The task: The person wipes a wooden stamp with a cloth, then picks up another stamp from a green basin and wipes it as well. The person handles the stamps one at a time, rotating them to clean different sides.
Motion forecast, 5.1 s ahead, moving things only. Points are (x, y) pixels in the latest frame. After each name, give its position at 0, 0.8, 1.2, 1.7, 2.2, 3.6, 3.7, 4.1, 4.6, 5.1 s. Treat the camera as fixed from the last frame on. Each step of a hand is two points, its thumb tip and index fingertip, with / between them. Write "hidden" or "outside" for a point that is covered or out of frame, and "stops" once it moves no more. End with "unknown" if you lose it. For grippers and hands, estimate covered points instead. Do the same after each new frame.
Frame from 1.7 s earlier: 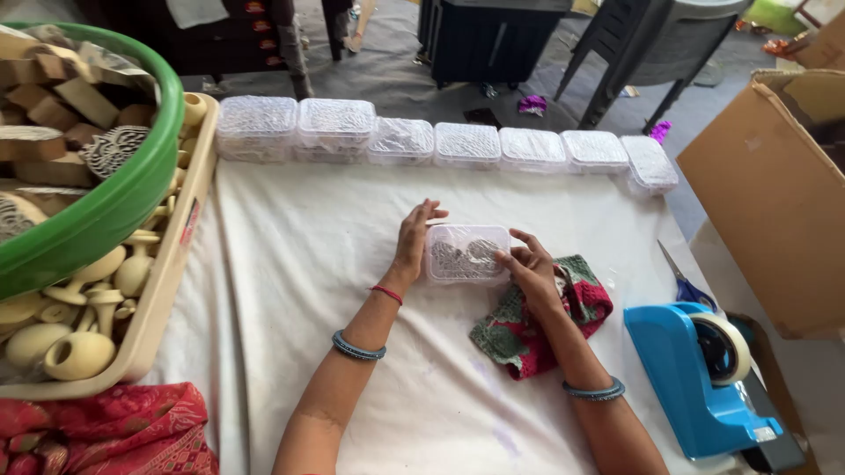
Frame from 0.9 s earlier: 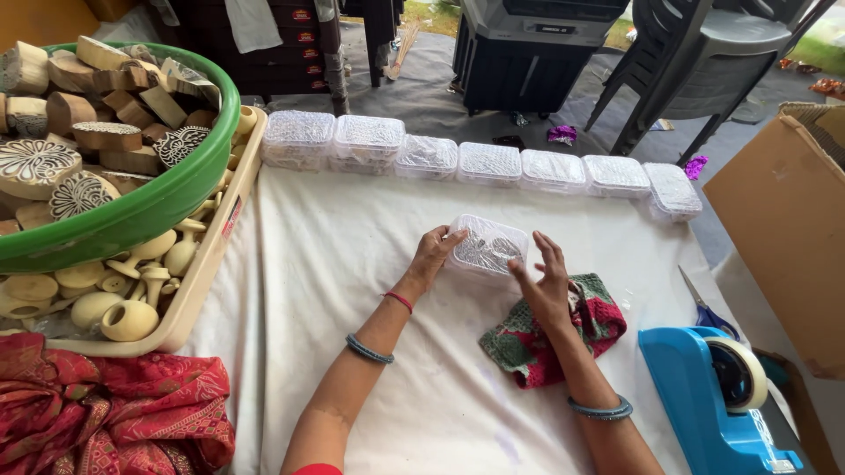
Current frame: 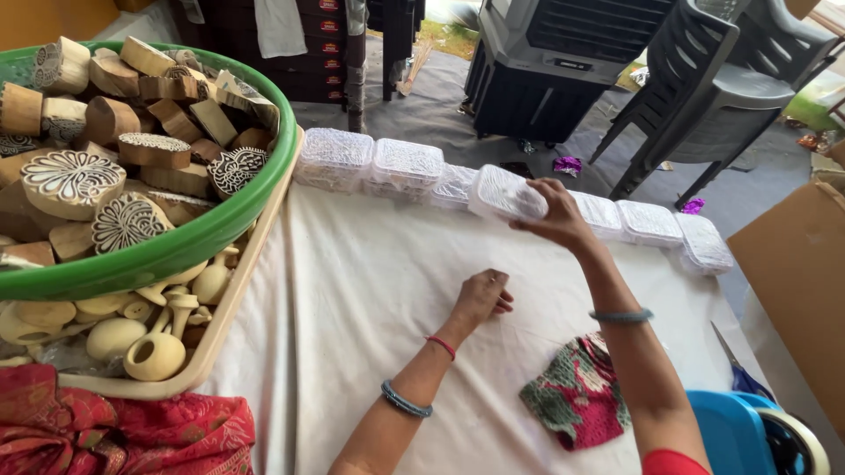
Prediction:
clear plastic box with stamps inside: (508, 197) (473, 173) (474, 173) (472, 174) (489, 182) stops
red and green knitted cloth: (581, 392) (581, 392) (581, 392) (581, 392) (581, 392) (543, 342) (536, 338) (528, 341) stops
left hand: (504, 273)/(509, 282) (515, 291)/(514, 296) (515, 291)/(515, 298) (515, 290)/(514, 296) (513, 289)/(512, 293) outside/(550, 432) (515, 467)/(525, 424) (278, 177)/(271, 145) (72, 222)/(33, 137) (88, 207)/(8, 124)
right hand: (513, 228)/(528, 181) (479, 200)/(487, 159) (483, 200)/(482, 160) (478, 203)/(483, 164) (492, 217)/(504, 181) (554, 333)/(557, 307) (547, 340)/(543, 312) (543, 346)/(539, 317) stops

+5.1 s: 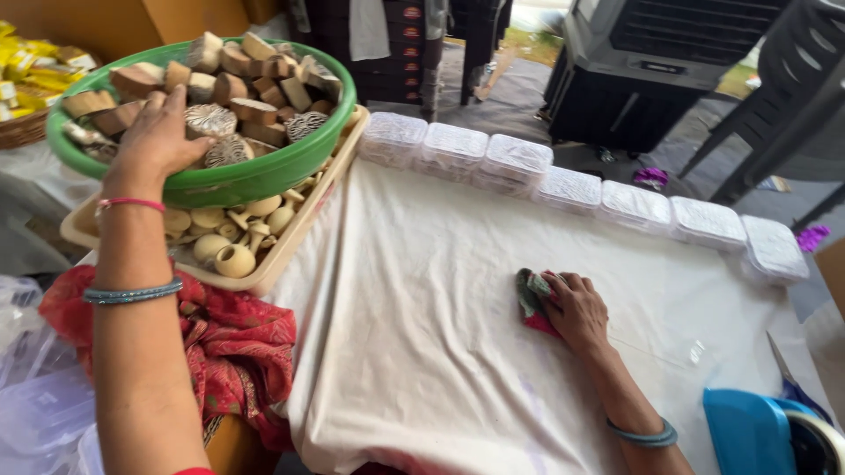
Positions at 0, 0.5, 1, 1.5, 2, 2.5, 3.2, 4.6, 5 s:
red and green knitted cloth: (535, 298) (535, 296) (531, 291) (545, 284) (576, 275) (549, 274) (548, 279) (551, 298) (550, 276)
floral carved wooden stamp: (210, 121) (212, 121) (171, 93) (411, 146) (547, 277) (541, 286) (540, 286) (550, 282) (543, 285)
left hand: (215, 142)/(177, 82) (211, 150)/(206, 91) (191, 119)/(134, 88) (429, 155)/(395, 127) (557, 300)/(538, 260) (552, 308)/(540, 248) (550, 308)/(540, 249) (538, 304)/(543, 250) (547, 305)/(544, 250)
right hand: (545, 299)/(545, 273) (540, 295)/(544, 273) (540, 296)/(543, 258) (522, 311)/(538, 263) (586, 269)/(593, 251) (564, 277)/(563, 254) (553, 279)/(547, 264) (545, 309)/(545, 285) (554, 282)/(550, 269)

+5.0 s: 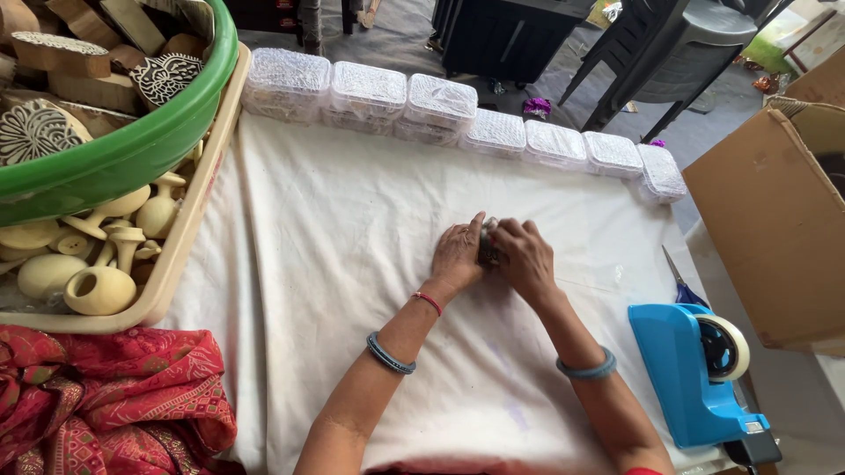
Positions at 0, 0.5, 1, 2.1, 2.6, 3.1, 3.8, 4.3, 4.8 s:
red and green knitted cloth: (490, 236) (489, 239) (500, 242) (503, 259) (494, 238) (494, 232) (491, 231) (494, 235) (531, 260)
right hand: (497, 243)/(492, 230) (498, 235)/(491, 222) (514, 246)/(501, 230) (506, 278)/(502, 258) (498, 263)/(488, 241) (499, 246)/(491, 229) (496, 251)/(488, 233) (509, 239)/(495, 225) (547, 270)/(533, 254)

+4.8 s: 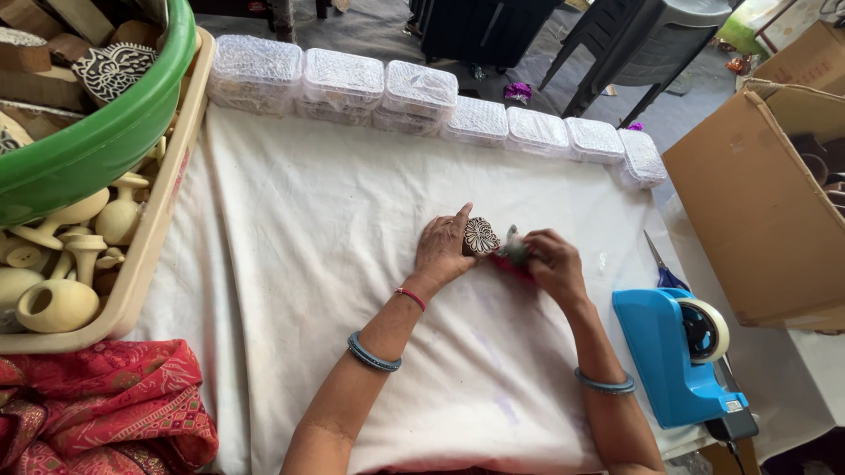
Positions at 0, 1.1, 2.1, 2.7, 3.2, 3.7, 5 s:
floral carved wooden stamp: (479, 237) (481, 227) (494, 227) (497, 238) (486, 244) (473, 230) (487, 232)
left hand: (478, 262)/(468, 204) (493, 245)/(473, 205) (486, 230)/(481, 217) (498, 243)/(495, 221) (487, 228)/(476, 223) (464, 216)/(468, 215) (491, 236)/(469, 220)
right hand: (530, 263)/(516, 247) (504, 244)/(506, 231) (493, 247)/(520, 229) (522, 237)/(522, 223) (493, 250)/(509, 223) (476, 260)/(497, 233) (487, 254)/(514, 228)

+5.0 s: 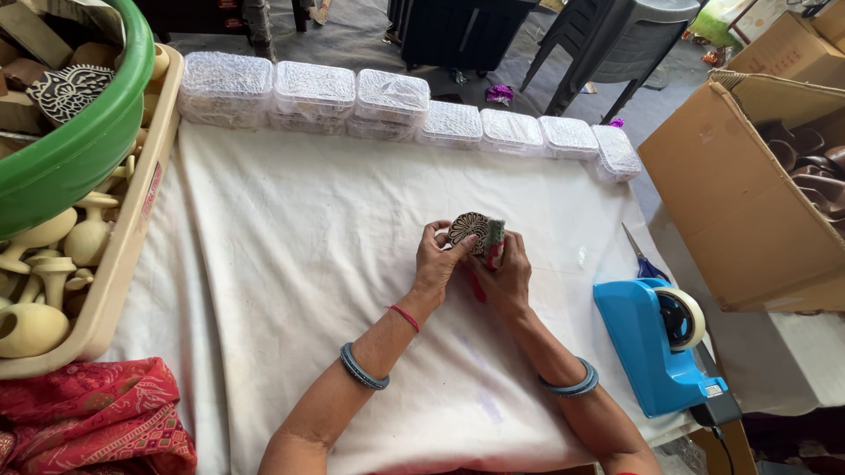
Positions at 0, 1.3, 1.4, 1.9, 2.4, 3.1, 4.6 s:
floral carved wooden stamp: (469, 234) (467, 234) (474, 238) (468, 238) (468, 230) (466, 237) (451, 236)
left hand: (473, 237)/(451, 223) (474, 242)/(455, 206) (479, 248)/(466, 208) (468, 252)/(466, 209) (464, 229)/(456, 223) (465, 228)/(462, 226) (437, 219)/(452, 211)
right hand: (469, 256)/(494, 228) (506, 250)/(505, 225) (507, 252)/(503, 222) (504, 255)/(488, 223) (463, 257)/(488, 229) (473, 252)/(491, 227) (485, 265)/(467, 243)

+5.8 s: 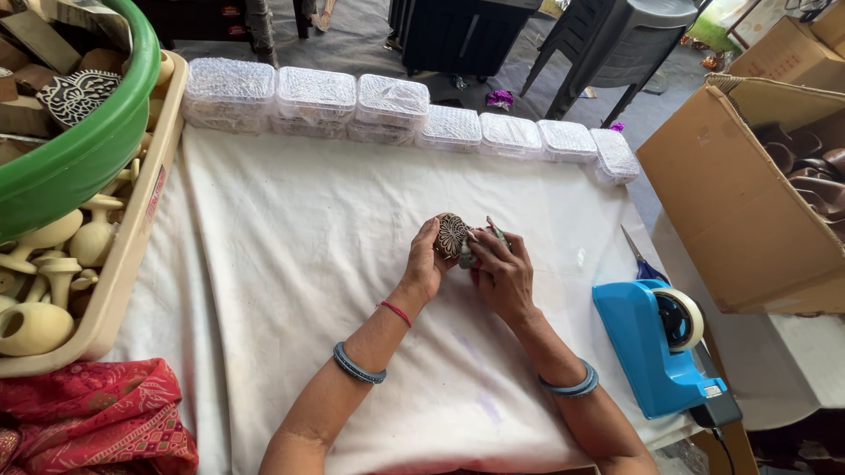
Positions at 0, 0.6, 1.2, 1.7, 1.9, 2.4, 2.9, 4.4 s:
right hand: (480, 263)/(470, 239) (469, 274)/(454, 247) (458, 278)/(442, 253) (475, 270)/(460, 244) (475, 268)/(461, 242) (479, 264)/(465, 231) (465, 278)/(445, 256) (459, 280)/(442, 253)

